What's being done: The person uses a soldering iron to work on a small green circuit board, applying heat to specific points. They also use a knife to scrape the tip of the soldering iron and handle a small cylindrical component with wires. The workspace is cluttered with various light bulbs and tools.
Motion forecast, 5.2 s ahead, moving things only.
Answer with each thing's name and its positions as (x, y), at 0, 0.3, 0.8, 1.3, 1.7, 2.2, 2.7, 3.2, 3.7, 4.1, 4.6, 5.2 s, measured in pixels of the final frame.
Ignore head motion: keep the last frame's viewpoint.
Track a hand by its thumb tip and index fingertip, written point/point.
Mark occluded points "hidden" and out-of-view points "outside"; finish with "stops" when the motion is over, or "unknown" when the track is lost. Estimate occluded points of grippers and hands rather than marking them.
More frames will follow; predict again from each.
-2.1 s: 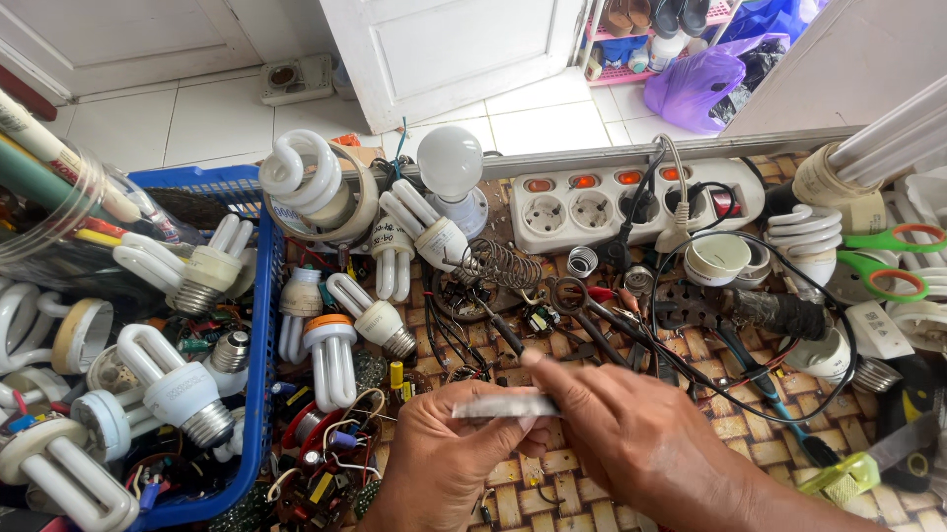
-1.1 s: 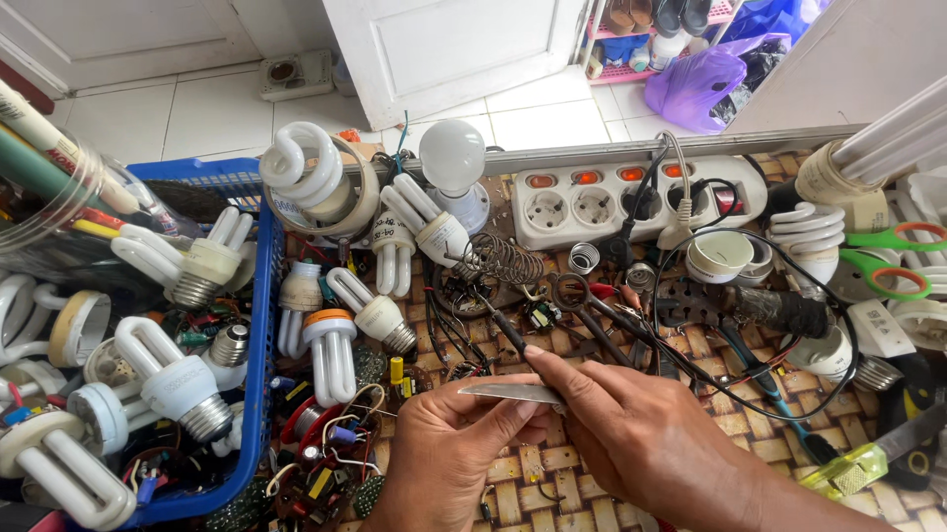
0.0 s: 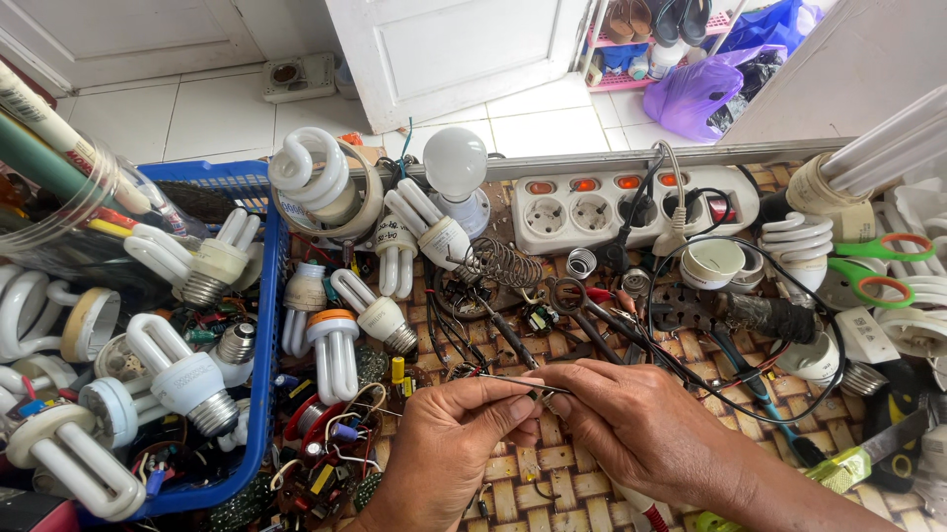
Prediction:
knife with wooden handle: (574, 393) (576, 391) (571, 395) (565, 393) (572, 397) (628, 294) (651, 323) stops
small round green circuit board: hidden hidden hidden hidden hidden (462, 381) (465, 380) (468, 378) (470, 375) (525, 398) (542, 407) (524, 390)
small green component with wire leads: (539, 393) (538, 391) (537, 396) (537, 393) (500, 363) (445, 316) hidden hidden hidden hidden hidden hidden
left hand: (531, 403)/(537, 385) (529, 398)/(537, 382) (531, 401)/(543, 382) (534, 405)/(544, 390) (522, 393)/(527, 373) (455, 345)/(447, 317) (521, 396)/(525, 386) (476, 377)/(447, 381) (470, 404)/(466, 340) (512, 411)/(527, 374) (553, 455)/(544, 373) (500, 386)/(513, 373)
right hand: (559, 407)/(532, 375) (562, 403)/(536, 377) (562, 410)/(539, 383) (559, 406)/(536, 379) (565, 410)/(537, 367) (628, 319)/(629, 266) (545, 432)/(520, 390) (567, 371)/(545, 358) (559, 380)/(545, 376) (558, 397)/(546, 372) (567, 385)/(553, 373) (568, 382)/(561, 366)

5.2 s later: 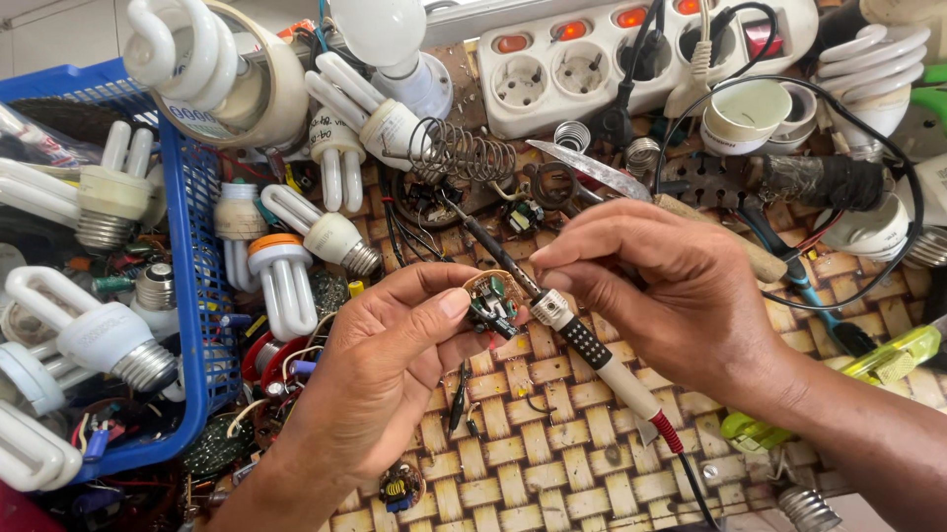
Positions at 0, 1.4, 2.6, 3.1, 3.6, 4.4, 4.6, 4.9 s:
small round green circuit board: (494, 301) (509, 315) (520, 322) stops
left hand: (464, 300)/(481, 282) (488, 320)/(487, 306) (500, 336)/(492, 316) (503, 339)/(492, 319) (504, 336)/(490, 321) (506, 338)/(492, 319) (507, 339)/(496, 318) (505, 335)/(500, 309)
right hand: (546, 286)/(536, 268) (544, 306)/(542, 288) (548, 317)/(555, 304) (548, 324)/(564, 315) (548, 324)/(548, 309) (543, 321)/(542, 313) (544, 319)/(538, 308) (545, 315)/(543, 304)

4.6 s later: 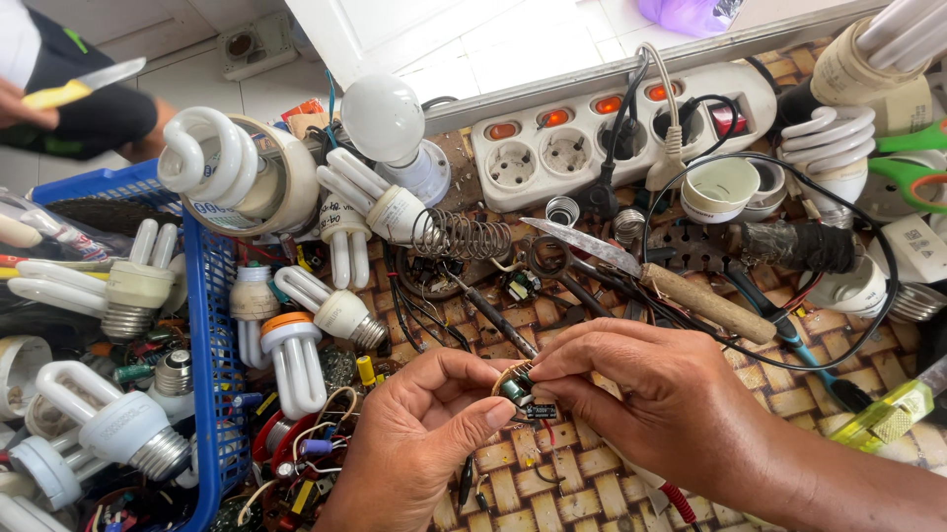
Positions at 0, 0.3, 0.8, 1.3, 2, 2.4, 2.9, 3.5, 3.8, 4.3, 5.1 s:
left hand: (508, 411)/(496, 389) (506, 405)/(500, 378) (506, 405)/(500, 376) (504, 402)/(504, 376) (503, 408)/(500, 375) (505, 406)/(508, 374) (509, 414)/(518, 370) (494, 392)/(509, 370) (485, 387)/(496, 374) (492, 391)/(502, 380) (492, 389)/(502, 379)
right hand: (541, 393)/(535, 382) (541, 389)/(539, 378) (541, 389)/(544, 382) (543, 386)/(541, 378) (540, 396)/(538, 385) (541, 396)/(540, 385) (542, 402)/(541, 391) (546, 393)/(542, 387) (554, 381)/(556, 366) (543, 386)/(545, 378) (540, 391)/(546, 383)

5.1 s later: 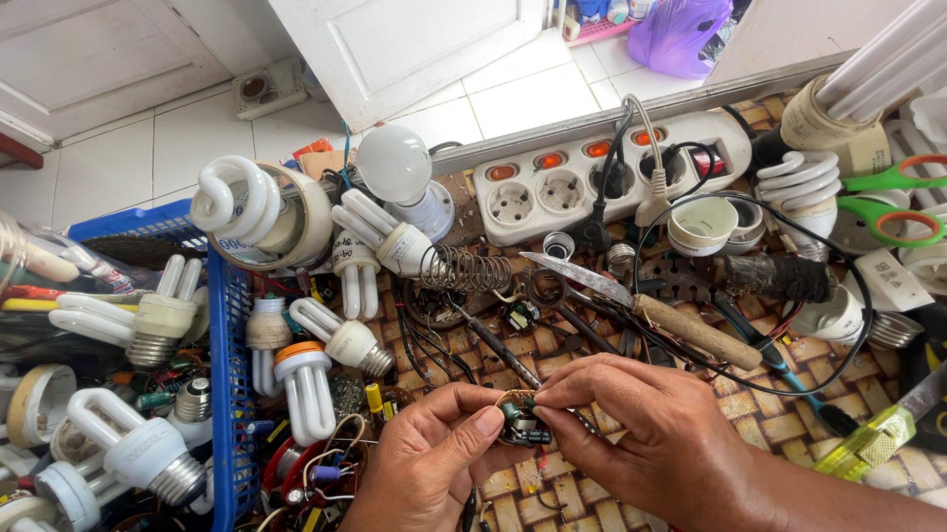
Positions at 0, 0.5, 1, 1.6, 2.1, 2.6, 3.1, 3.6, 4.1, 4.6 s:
small round green circuit board: (521, 418) (521, 418) (522, 419) (521, 417) (520, 417) (522, 417) (524, 420) (525, 419) (528, 421) (499, 416)
left hand: (495, 415)/(505, 405) (496, 415)/(509, 407) (495, 413)/(508, 406) (495, 413)/(505, 406) (495, 413)/(505, 403) (498, 417)/(510, 404) (502, 415)/(517, 407) (499, 416)/(516, 405) (496, 416)/(508, 406) (524, 448)/(493, 398)
right hand: (541, 415)/(546, 407) (542, 415)/(554, 406) (543, 422)/(551, 407) (541, 418)/(553, 407) (540, 420)/(551, 409) (544, 419)/(553, 408) (541, 423)/(550, 412) (543, 421)/(548, 410) (539, 423)/(545, 415) (564, 412)/(571, 411)

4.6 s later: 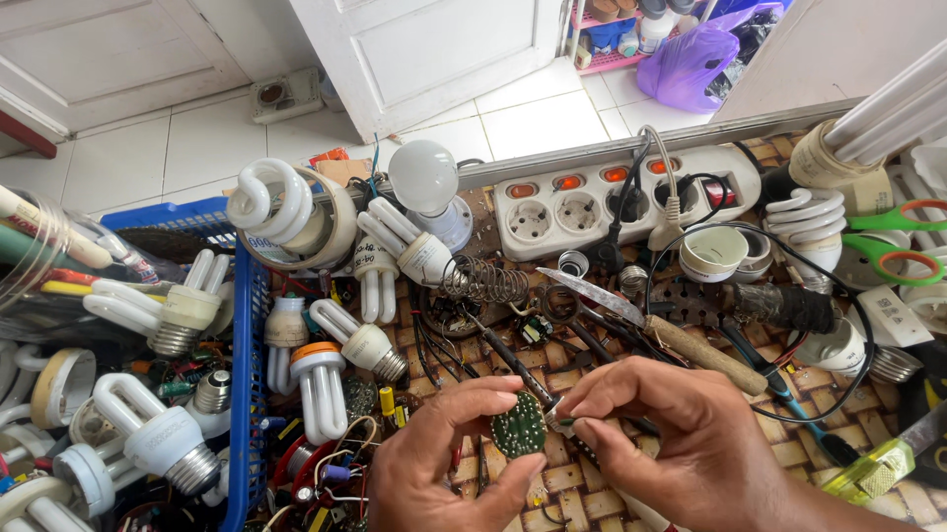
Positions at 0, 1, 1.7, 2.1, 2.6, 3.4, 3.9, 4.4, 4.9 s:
small round green circuit board: (518, 424) (523, 428) (526, 436) (527, 437) (526, 435) (527, 438) (532, 442) (532, 443) (532, 428)
small green component with wire leads: (567, 421) (546, 412) hidden hidden hidden hidden hidden hidden hidden
left hand: (541, 457)/(513, 406) (550, 445)/(516, 405) (558, 452)/(519, 416) (555, 452)/(519, 416) (553, 449)/(518, 426) (553, 445)/(519, 426) (554, 450)/(525, 429) stops
right hand: (582, 423)/(589, 422) (560, 421)/(559, 421) (553, 423)/(555, 417) (553, 428)/(555, 415) (550, 432)/(551, 412) (548, 431)/(549, 413) (547, 434)/(549, 422) (544, 439)/(548, 423) (549, 433)/(552, 427)

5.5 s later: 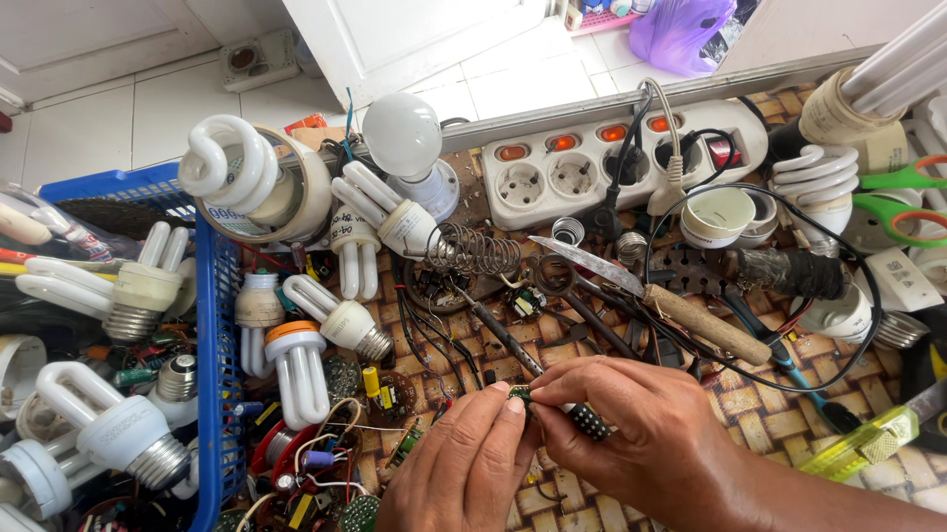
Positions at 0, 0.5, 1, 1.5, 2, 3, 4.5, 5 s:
small round green circuit board: (521, 398) (519, 396) (493, 391) (467, 375) (462, 366) (498, 370) stops
small green component with wire leads: hidden hidden hidden hidden (513, 323) (506, 350) (495, 363) (495, 366)
left hand: (541, 419)/(517, 402) (534, 423)/(521, 398) (523, 399)/(485, 379) (493, 384)/(458, 355) (487, 376)/(452, 347) (458, 364)/(488, 351) (465, 365)/(486, 372) (465, 365)/(486, 375)
right hand: (539, 404)/(545, 397) (539, 402)/(546, 395) (509, 389)/(508, 372) (499, 356)/(498, 346) (528, 326)/(530, 319) (519, 360)/(525, 352) (505, 374)/(508, 370) (508, 374)/(512, 377)

